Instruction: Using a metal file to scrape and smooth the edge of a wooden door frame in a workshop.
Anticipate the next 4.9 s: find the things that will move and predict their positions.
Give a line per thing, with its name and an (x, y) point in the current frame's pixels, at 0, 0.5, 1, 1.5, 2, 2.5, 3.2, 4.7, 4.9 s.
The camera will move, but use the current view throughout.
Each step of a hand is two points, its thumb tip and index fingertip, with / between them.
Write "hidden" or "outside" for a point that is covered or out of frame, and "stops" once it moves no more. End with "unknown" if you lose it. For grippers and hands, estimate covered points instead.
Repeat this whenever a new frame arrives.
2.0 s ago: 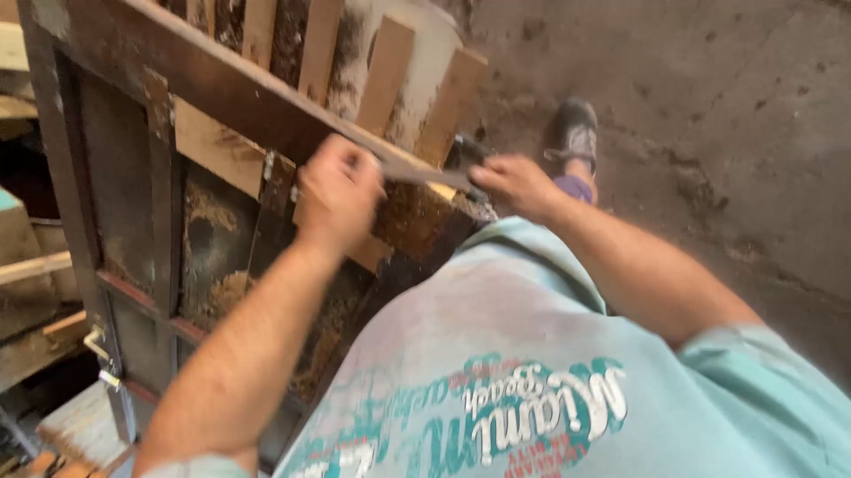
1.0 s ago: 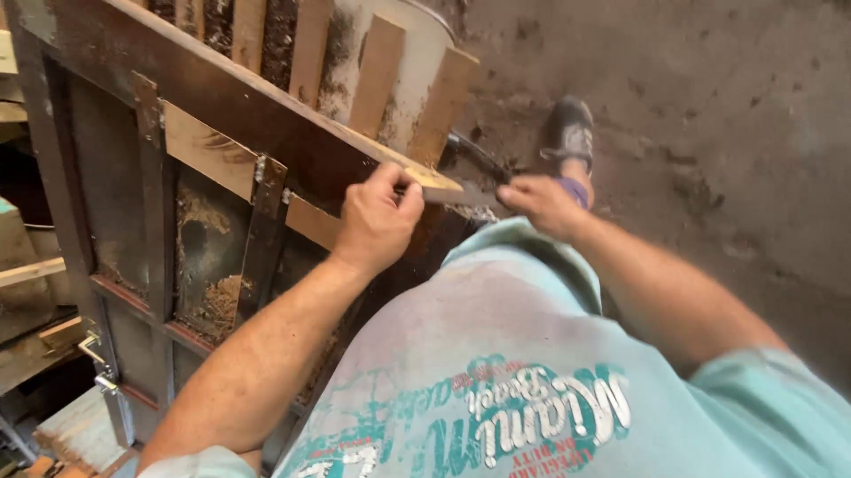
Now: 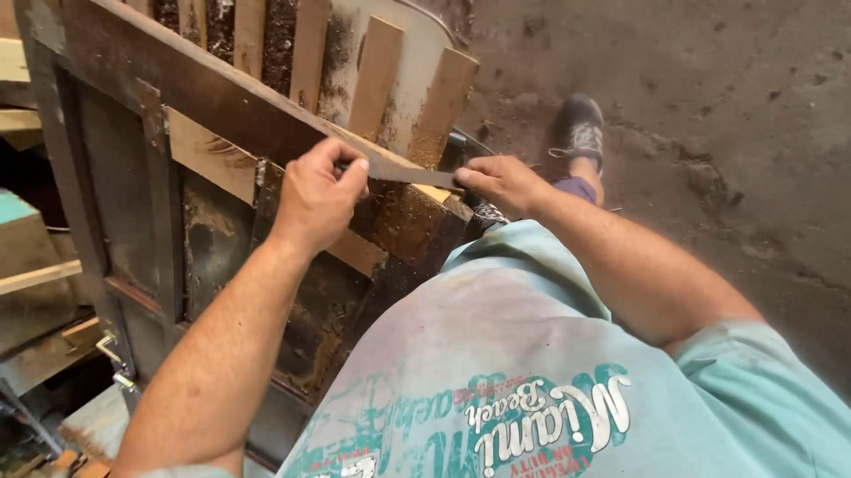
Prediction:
flat metal file: (410, 175) (417, 172) (405, 170) (412, 175) (433, 189) (436, 194) (399, 163) (437, 187) (419, 180)
left hand: (361, 171)/(369, 171) (371, 165)/(377, 168) (356, 158)/(353, 159) (359, 169)/(365, 169) (384, 182)/(390, 185) (387, 191)/(391, 192) (353, 150)/(355, 151) (390, 182)/(393, 182) (369, 171)/(374, 174)
right hand: (458, 175)/(469, 191) (463, 174)/(483, 195) (452, 176)/(475, 193) (456, 178)/(482, 197) (474, 182)/(495, 204) (479, 189)/(500, 210) (445, 169)/(463, 185) (475, 186)/(494, 203) (462, 180)/(487, 198)

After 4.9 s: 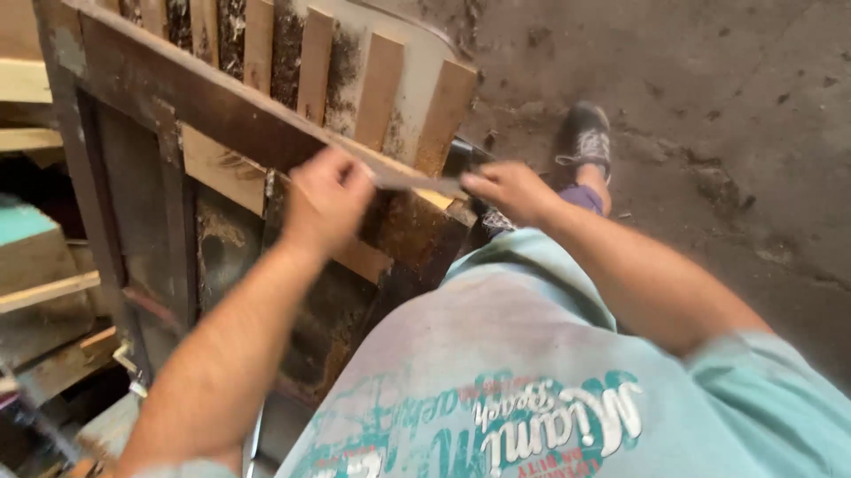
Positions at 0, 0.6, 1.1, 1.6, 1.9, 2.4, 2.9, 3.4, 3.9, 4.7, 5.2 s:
flat metal file: (418, 182) (385, 159) (395, 163) (412, 171) (421, 175) (413, 167) (402, 173) (416, 182) (422, 186) (299, 364) (314, 434)
left hand: (367, 174)/(372, 177) (332, 148)/(336, 150) (340, 146)/(350, 145) (357, 156)/(361, 159) (363, 160)/(369, 165) (359, 150)/(359, 157) (349, 162)/(351, 164) (361, 172)/(367, 178) (346, 212)/(356, 205) (268, 449)/(275, 434) outside
right hand: (462, 181)/(487, 199) (432, 164)/(452, 186) (443, 167)/(465, 193) (462, 171)/(474, 200) (470, 173)/(482, 194) (466, 173)/(471, 188) (453, 174)/(463, 192) (462, 178)/(468, 194) (508, 140)/(518, 170) (390, 254)/(377, 182) (426, 317)/(426, 266)

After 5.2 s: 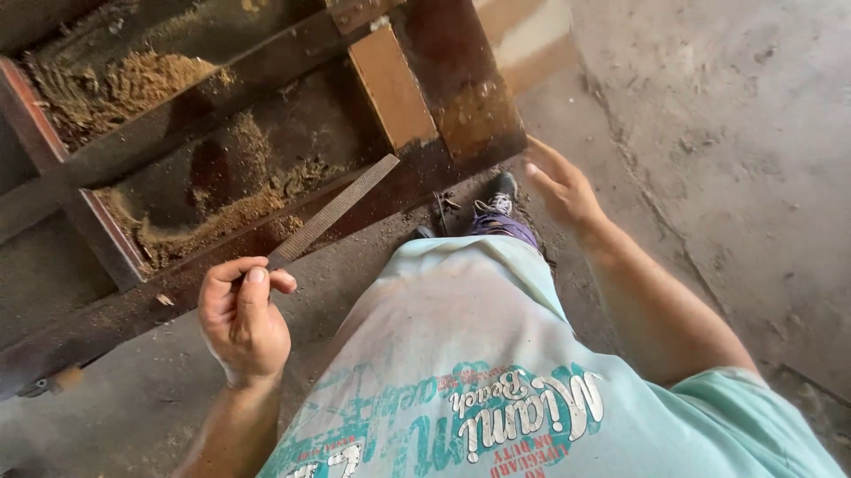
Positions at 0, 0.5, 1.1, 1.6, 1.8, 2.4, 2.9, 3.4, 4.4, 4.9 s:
flat metal file: (332, 212) (433, 202) (637, 155) (610, 179) (597, 188) (590, 167) (561, 112) (542, 70) (551, 98) (552, 108)
left hand: (253, 271)/(265, 265) (359, 264)/(371, 253) (609, 195)/(611, 199) (611, 184)/(622, 187) (591, 191)/(600, 192) (605, 160)/(611, 165) (592, 44)/(585, 77) (561, 9)/(561, 27) (563, 51)/(561, 61) (562, 63)/(556, 74)
right hand: (524, 166)/(529, 137) (540, 194)/(530, 180) (657, 113)/(625, 113) (622, 181)/(596, 172) (612, 186)/(596, 182) (594, 150)/(598, 169) (572, 130)/(560, 158) (545, 100)/(538, 130) (558, 129)/(552, 157) (560, 134)/(557, 163)

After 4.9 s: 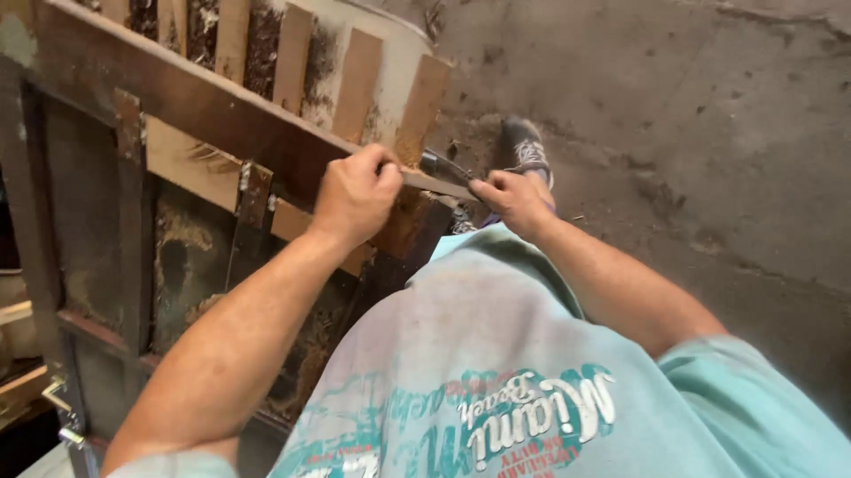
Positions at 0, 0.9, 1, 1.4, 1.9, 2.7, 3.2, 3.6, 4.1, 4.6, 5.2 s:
flat metal file: (435, 185) (430, 187) (391, 168) (403, 175) (389, 166) (407, 170) (391, 164) (424, 175) (402, 167) (383, 157) (426, 178)
left hand: (395, 171)/(403, 175) (384, 176)/(397, 180) (337, 151)/(354, 149) (348, 163)/(364, 163) (335, 149)/(349, 149) (354, 153)/(367, 156) (337, 140)/(348, 145) (374, 155)/(384, 159) (348, 141)/(357, 150) (330, 134)/(342, 136) (385, 165)/(393, 166)
right hand: (472, 183)/(494, 202) (469, 187)/(489, 200) (438, 169)/(458, 184) (444, 174)/(467, 189) (437, 168)/(457, 184) (452, 173)/(468, 187) (441, 169)/(454, 187) (463, 178)/(483, 194) (451, 174)/(460, 184) (429, 158)/(450, 177) (469, 179)/(484, 198)

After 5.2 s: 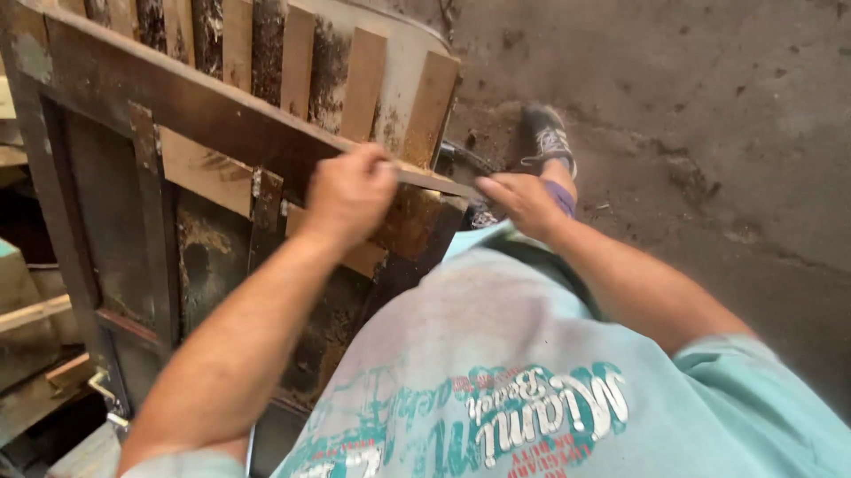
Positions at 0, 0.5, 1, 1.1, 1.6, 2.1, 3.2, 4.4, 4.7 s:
flat metal file: (436, 183) (452, 196) (445, 188) (427, 180) (393, 166) (388, 155) (437, 185) (392, 168) (419, 176)
left hand: (392, 174)/(401, 174) (401, 180)/(411, 179) (398, 176)/(406, 177) (377, 167)/(384, 169) (339, 150)/(351, 153) (329, 138)/(340, 137) (388, 172)/(399, 174) (332, 153)/(347, 151) (360, 164)/(380, 165)
right hand: (482, 181)/(499, 200) (501, 198)/(508, 215) (492, 189)/(503, 215) (473, 176)/(483, 198) (446, 161)/(457, 183) (447, 158)/(457, 171) (483, 180)/(502, 205) (453, 169)/(465, 191) (470, 168)/(484, 193)

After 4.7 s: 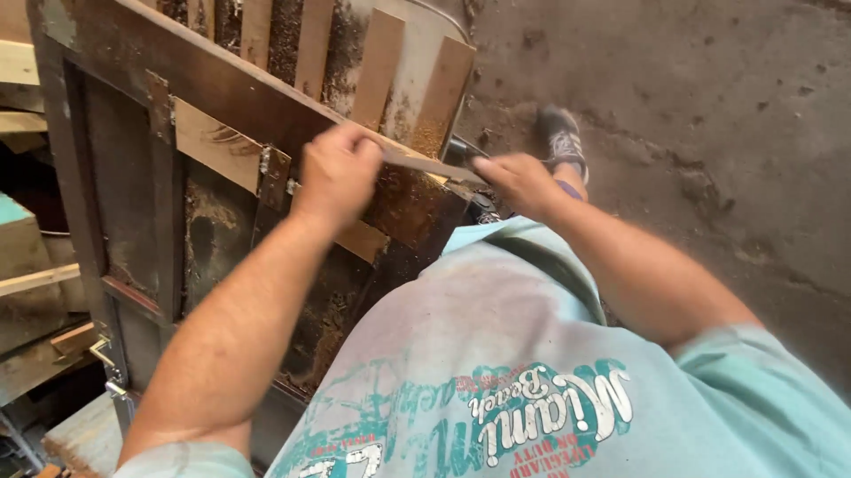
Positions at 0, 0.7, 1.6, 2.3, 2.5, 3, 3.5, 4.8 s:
flat metal file: (425, 165) (410, 156) (410, 160) (443, 170) (421, 156) (413, 139) (383, 191) (446, 176)
left hand: (366, 146)/(386, 149) (356, 133)/(365, 135) (360, 148)/(378, 146) (427, 178)/(421, 156) (405, 163)/(394, 140) (385, 145)/(374, 119) (356, 217)/(343, 197) (420, 177)/(412, 179)
right hand: (478, 161)/(491, 187) (472, 177)/(468, 173) (458, 148)/(467, 171) (491, 175)/(505, 202) (465, 153)/(481, 182) (463, 145)/(477, 174) (431, 147)/(452, 165) (473, 171)/(456, 157)

